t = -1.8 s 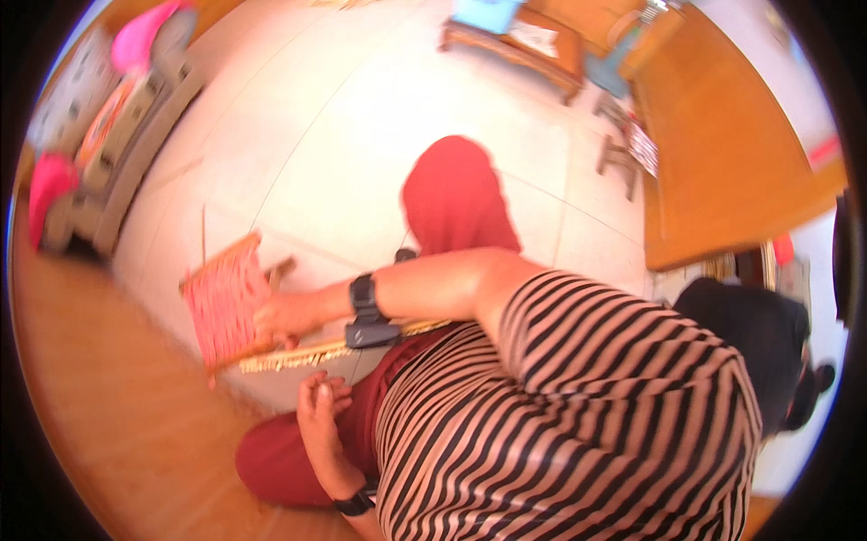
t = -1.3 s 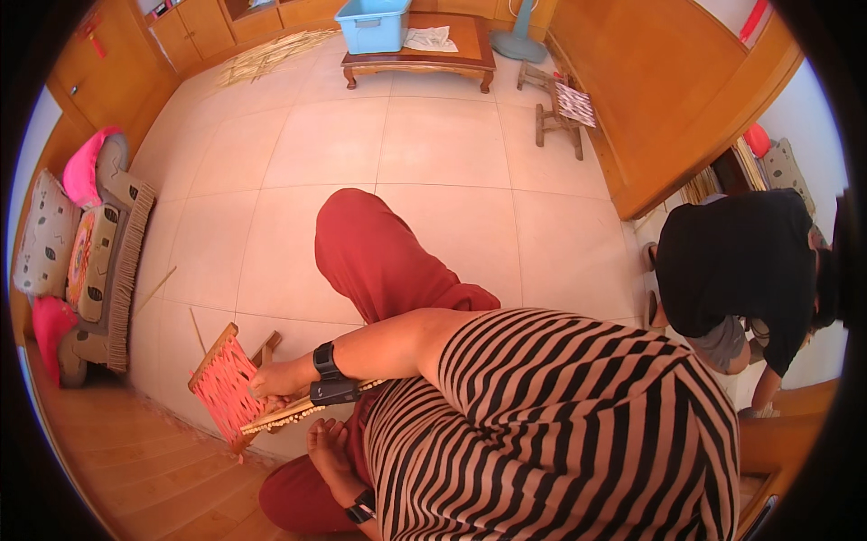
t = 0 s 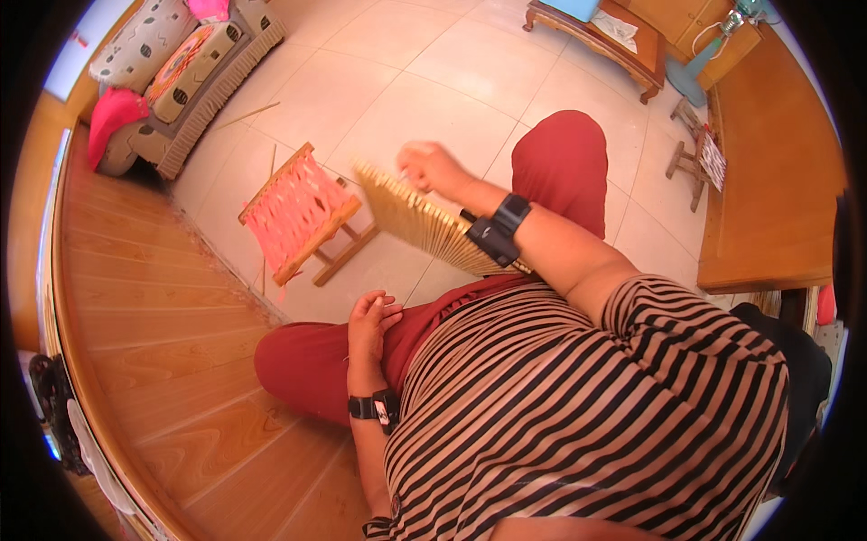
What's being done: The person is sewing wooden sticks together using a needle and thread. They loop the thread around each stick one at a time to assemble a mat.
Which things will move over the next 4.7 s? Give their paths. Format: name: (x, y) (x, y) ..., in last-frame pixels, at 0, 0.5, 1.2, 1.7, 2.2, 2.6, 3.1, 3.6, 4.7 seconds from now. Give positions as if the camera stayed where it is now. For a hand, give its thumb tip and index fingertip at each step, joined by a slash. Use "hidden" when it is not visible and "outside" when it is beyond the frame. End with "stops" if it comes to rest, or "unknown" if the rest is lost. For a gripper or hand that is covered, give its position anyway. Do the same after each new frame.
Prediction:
wooden stick mat: (427, 227) (418, 220) (339, 244) (346, 235) (345, 233) stops
needle with white thread: hidden (406, 157) (418, 121) (436, 118) (349, 182) (347, 190) (335, 198) stops
left hand: (379, 297)/(382, 293) (415, 238)/(380, 218) (292, 291)/(290, 250) (332, 224)/(314, 207) (321, 211)/(310, 192) (318, 210)/(308, 194) (313, 215)/(308, 195) stops
right hand: (401, 155)/(403, 171) (418, 138)/(411, 147) (420, 125)/(408, 126) (456, 134)/(450, 131) (357, 180)/(360, 185) (356, 191)/(361, 193) (350, 203)/(340, 197) stops

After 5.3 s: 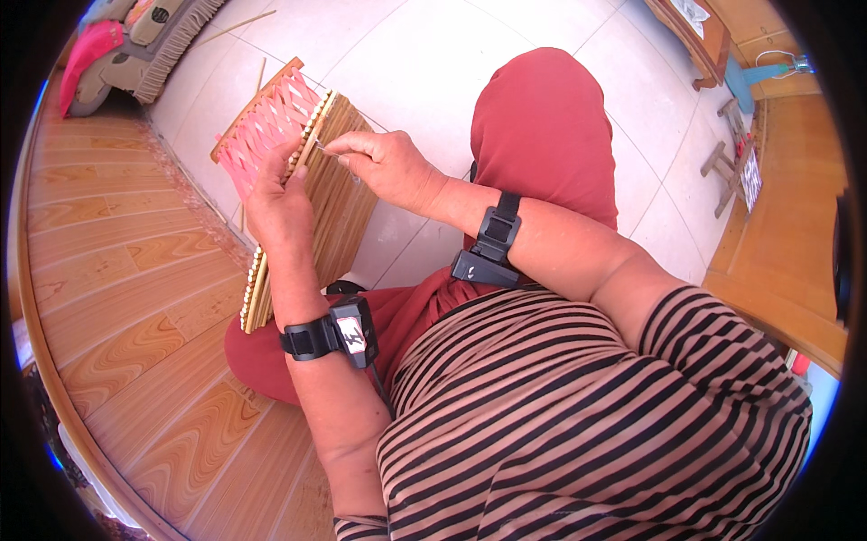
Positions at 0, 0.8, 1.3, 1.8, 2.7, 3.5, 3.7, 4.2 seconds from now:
wooden stick mat: (328, 212) (332, 222) (329, 229) (369, 268) (298, 473) (304, 197) (308, 199) (335, 184)
needle with white thread: (322, 149) (330, 148) (335, 160) hidden hidden hidden hidden (329, 299)
left hand: (300, 169)/(293, 141) (307, 176)/(303, 146) (318, 185)/(310, 152) (338, 305)/(344, 282) (232, 540)/(177, 531) (287, 304)/(309, 275) (307, 291)/(315, 269) (343, 290)/(345, 276)
right hand: (345, 158)/(330, 148) (330, 151)/(340, 151) (339, 156)/(333, 155) (380, 119)/(366, 148) (425, 384)/(296, 306) (372, 215)/(330, 235) (337, 252)/(323, 248) (336, 294)/(339, 289)

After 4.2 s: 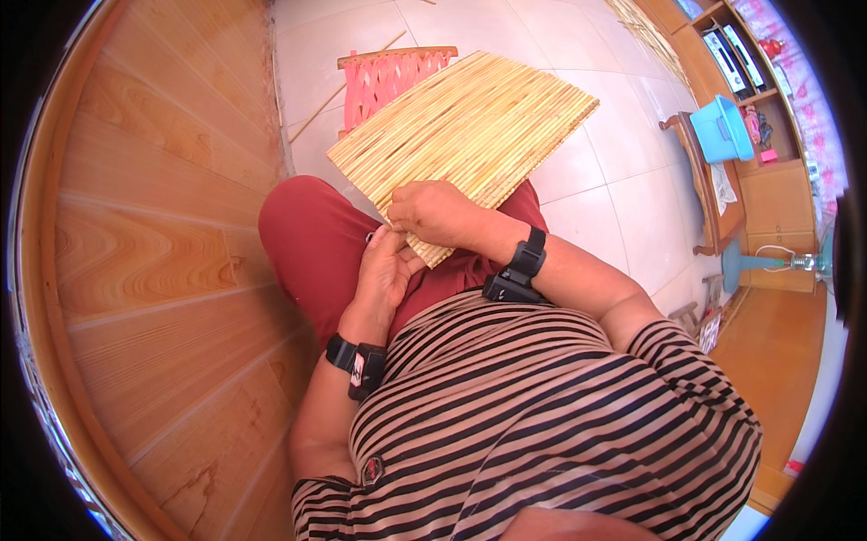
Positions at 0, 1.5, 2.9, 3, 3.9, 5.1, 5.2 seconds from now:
wooden stick mat: (461, 142) (424, 151) outside outside outside (483, 11) (482, 10)
needle with white thread: (389, 223) (438, 92) (629, 71) (654, 103) outside (421, 70) (424, 69)
left hand: (401, 227)/(407, 217) (402, 213)/(405, 211) (340, 70)/(326, 34) (345, 43)/(338, 4) (326, 16)/(297, 2) (356, 63)/(333, 40) (355, 61)/(332, 40)
right hand: (399, 223)/(404, 221) outside (664, 96)/(623, 111) (676, 94)/(644, 104) (483, 48)/(460, 15) (467, 93)/(460, 93) (467, 93)/(464, 91)

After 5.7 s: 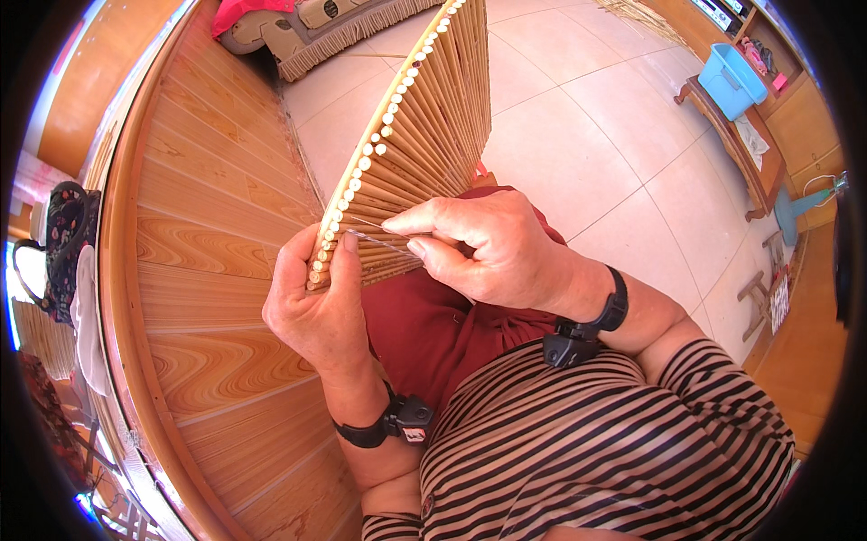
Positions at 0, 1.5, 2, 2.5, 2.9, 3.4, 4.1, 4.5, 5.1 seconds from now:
wooden stick mat: (423, 142) (445, 140) (436, 130) (448, 126) (464, 144) (456, 202) (450, 219) (443, 213) (452, 211)
needle with white thread: (373, 226) (406, 241) (395, 239) (408, 228) (433, 241) (433, 241) (428, 289) (426, 309) (418, 305)
left hand: (340, 232)/(326, 227) (373, 244)/(357, 235) (376, 244)/(355, 232) (395, 242)/(372, 227) (382, 242)/(358, 225) (418, 297)/(416, 277) (426, 294)/(434, 290) (397, 296)/(430, 286) (420, 299)/(432, 302)
right hand: (420, 240)/(397, 224) (442, 254)/(427, 241) (425, 244)/(415, 236) (414, 222)/(430, 209) (493, 186)/(490, 123) (531, 217)/(515, 214) (483, 273)/(469, 260) (451, 296)/(451, 291) (438, 304)/(436, 300)

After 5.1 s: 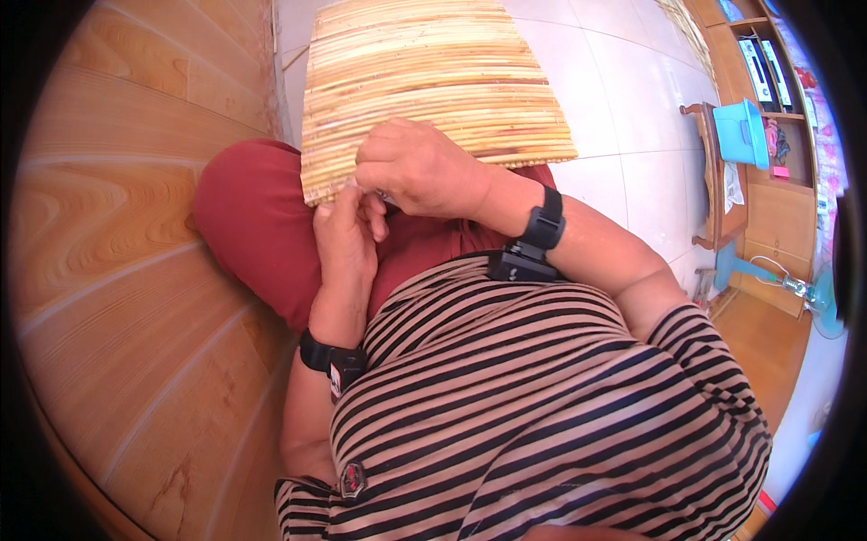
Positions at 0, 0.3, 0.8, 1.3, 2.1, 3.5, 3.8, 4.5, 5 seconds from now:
wooden stick mat: (427, 84) (429, 75) (423, 78) (416, 77) (402, 117) (417, 67) (402, 49) (462, 65) (443, 115)
needle with white thread: (358, 185) (358, 186) (350, 185) (343, 178) (311, 90) (460, 114) (562, 160) (830, 227) (772, 172)
left hand: (352, 177)/(365, 183) (347, 169)/(359, 175) (346, 173)/(359, 179) (344, 169)/(357, 176) (355, 168)/(358, 180) (406, 148)/(409, 131) (308, 61)/(310, 39) (434, 35)/(443, 11) (450, 105)/(439, 90)
right hand: (374, 188)/(374, 183) (354, 169)/(353, 153) (354, 179)/(364, 178) (354, 170)/(362, 161) (289, 26)/(288, 60) (472, 104)/(468, 105) (533, 84)/(522, 79) (731, 122)/(721, 111) (721, 160)/(712, 157)

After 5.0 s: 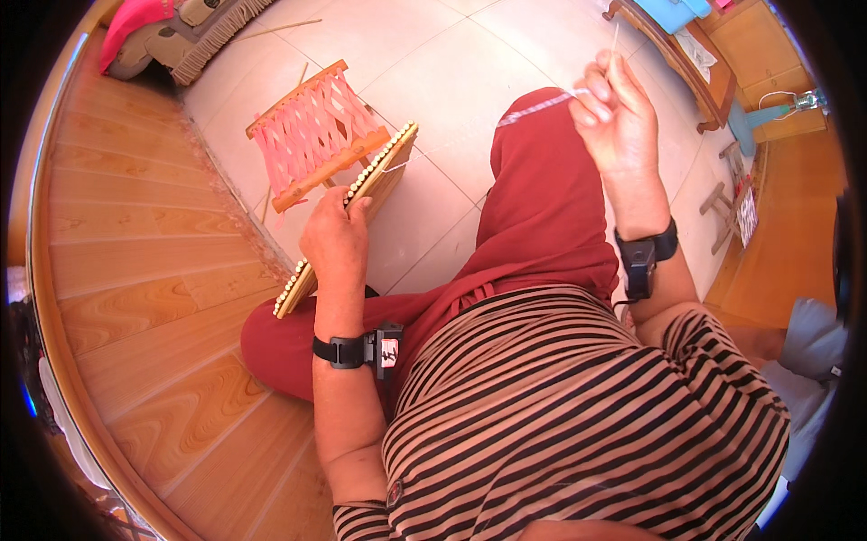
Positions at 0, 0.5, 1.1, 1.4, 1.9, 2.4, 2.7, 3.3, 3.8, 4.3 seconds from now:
wooden stick mat: (363, 210) (362, 205) (373, 205) (395, 219) (394, 220) (394, 221) (395, 220) (402, 222) (415, 223) (416, 222)
needle with white thread: (614, 47) (600, 204) (391, 150) (391, 166) (382, 172) (379, 172) (379, 172) (389, 172) (404, 174) (411, 167)
left hand: (363, 198)/(347, 193) (351, 191)/(337, 184) (331, 181)/(323, 161) (352, 187)/(347, 166) (357, 186)/(353, 167) (358, 185)/(356, 169) (360, 187)/(353, 171) (371, 189)/(360, 170) (392, 196)/(374, 174) (395, 187)/(385, 161)
right hand: (618, 62)/(605, 68) (607, 200)/(604, 212) (406, 162)/(410, 163) (407, 174)/(403, 171) (403, 182)/(380, 167) (403, 182)/(379, 169) (400, 182)/(379, 169) (412, 185)/(394, 177) (418, 179)/(409, 173) (429, 177)/(418, 172)

